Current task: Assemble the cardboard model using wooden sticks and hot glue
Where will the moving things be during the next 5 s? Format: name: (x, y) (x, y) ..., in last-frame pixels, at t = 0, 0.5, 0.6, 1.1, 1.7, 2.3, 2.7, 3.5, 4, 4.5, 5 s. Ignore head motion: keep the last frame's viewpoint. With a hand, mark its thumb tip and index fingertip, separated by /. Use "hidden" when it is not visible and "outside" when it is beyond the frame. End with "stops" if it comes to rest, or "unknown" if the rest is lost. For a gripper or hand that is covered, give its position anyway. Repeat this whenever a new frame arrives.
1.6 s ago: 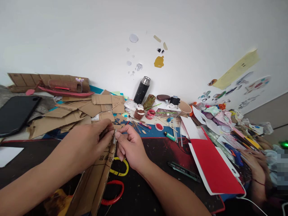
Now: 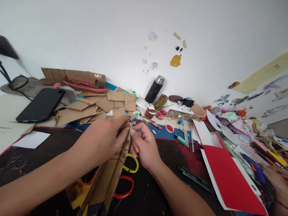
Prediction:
long brown cardboard model: (109, 169) (110, 167) (109, 167) (117, 162) (116, 162) (117, 163) stops
left hand: (127, 127)/(124, 132) (129, 126)/(124, 130) (129, 126)/(125, 131) (139, 120)/(133, 123) (138, 122)/(131, 125) stops
right hand: (130, 128)/(132, 133) (133, 128)/(134, 132) (133, 127)/(135, 132) (142, 121)/(142, 126) (139, 122)/(139, 126) stops

